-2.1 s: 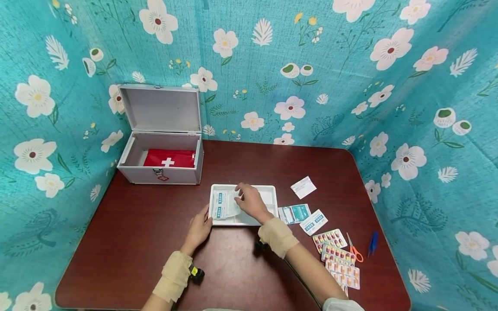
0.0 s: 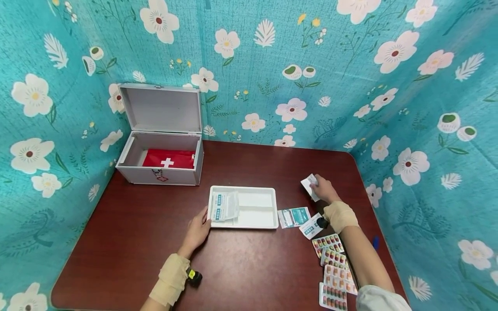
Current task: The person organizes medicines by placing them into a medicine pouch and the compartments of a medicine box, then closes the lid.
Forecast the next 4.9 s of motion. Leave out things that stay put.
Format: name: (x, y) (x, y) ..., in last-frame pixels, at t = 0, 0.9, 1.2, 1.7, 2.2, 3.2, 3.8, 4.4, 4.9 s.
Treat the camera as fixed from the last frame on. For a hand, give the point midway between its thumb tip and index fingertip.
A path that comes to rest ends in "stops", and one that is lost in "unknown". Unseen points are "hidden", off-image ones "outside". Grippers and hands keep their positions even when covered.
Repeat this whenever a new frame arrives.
small white sachet: (311, 187) (294, 186) (288, 184) (274, 190) (257, 195) (234, 202) (231, 205) hidden hidden
right hand: (316, 181) (296, 186) (290, 184) (277, 186) (261, 191) (239, 195) (236, 200) stops

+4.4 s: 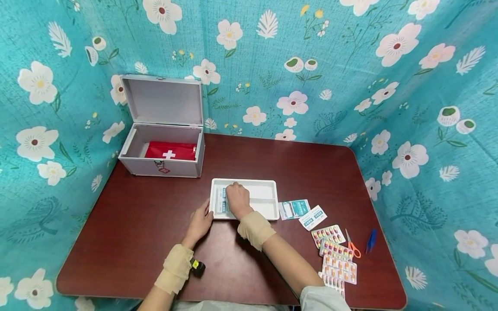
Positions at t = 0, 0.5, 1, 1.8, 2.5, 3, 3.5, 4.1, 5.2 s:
white and blue bandage packet: (313, 218) (313, 218) (313, 218) (313, 218) (313, 218) (313, 218) (313, 217) (317, 209) (267, 192)
right hand: (236, 194) (236, 194) (234, 195) (236, 199) (267, 187) (317, 205) (322, 213) (323, 208) (271, 188)

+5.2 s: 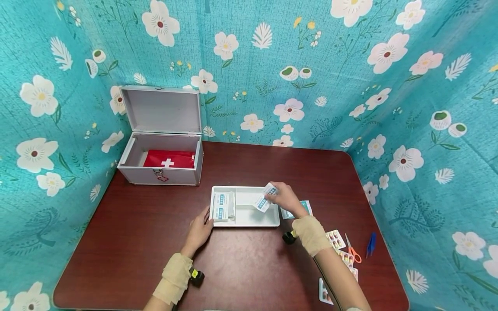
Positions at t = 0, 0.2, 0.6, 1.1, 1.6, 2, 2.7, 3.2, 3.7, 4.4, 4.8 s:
white and blue bandage packet: (265, 197) (256, 197) (241, 199) (226, 200) (219, 204) (220, 206) stops
right hand: (269, 194) (260, 194) (244, 194) (230, 192) (220, 196) (223, 200) (237, 191) (280, 191) (299, 207) (304, 209) (308, 204)

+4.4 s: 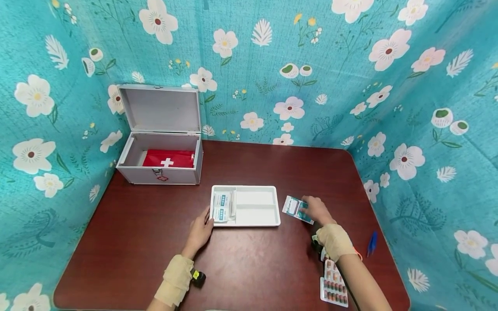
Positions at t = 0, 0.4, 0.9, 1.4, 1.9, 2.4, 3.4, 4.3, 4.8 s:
teal and white packet: (298, 209) (300, 203) (291, 201) (273, 199) (256, 199) (241, 199) (221, 206) stops
right hand: (305, 208) (309, 203) (298, 203) (279, 199) (262, 198) (247, 197) (225, 202) (249, 200) (323, 229)

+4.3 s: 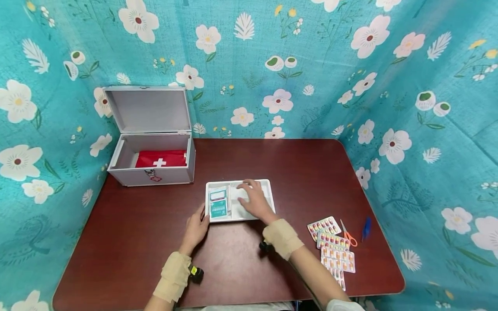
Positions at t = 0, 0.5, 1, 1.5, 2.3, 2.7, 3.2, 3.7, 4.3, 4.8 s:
multicolored capsule blister pack: (333, 242) (333, 242) (328, 236) (329, 228) (315, 204) (288, 198) (265, 198) (255, 203) (249, 209) (248, 207)
right hand: (242, 195) (316, 219) (333, 234) (336, 228) (322, 199) (292, 192) (269, 194) (257, 199) (253, 206) (255, 207)

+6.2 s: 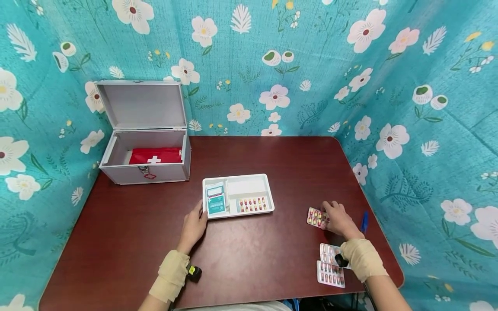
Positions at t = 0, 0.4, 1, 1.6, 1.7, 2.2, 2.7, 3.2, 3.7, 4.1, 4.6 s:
multicolored capsule blister pack: (319, 219) (315, 214) (313, 210) (274, 201) (269, 202) (253, 203) stops
right hand: (326, 220) (322, 214) (319, 206) (280, 197) (274, 196) (257, 197) (257, 199) (279, 196) (329, 218) (346, 247) (345, 250)

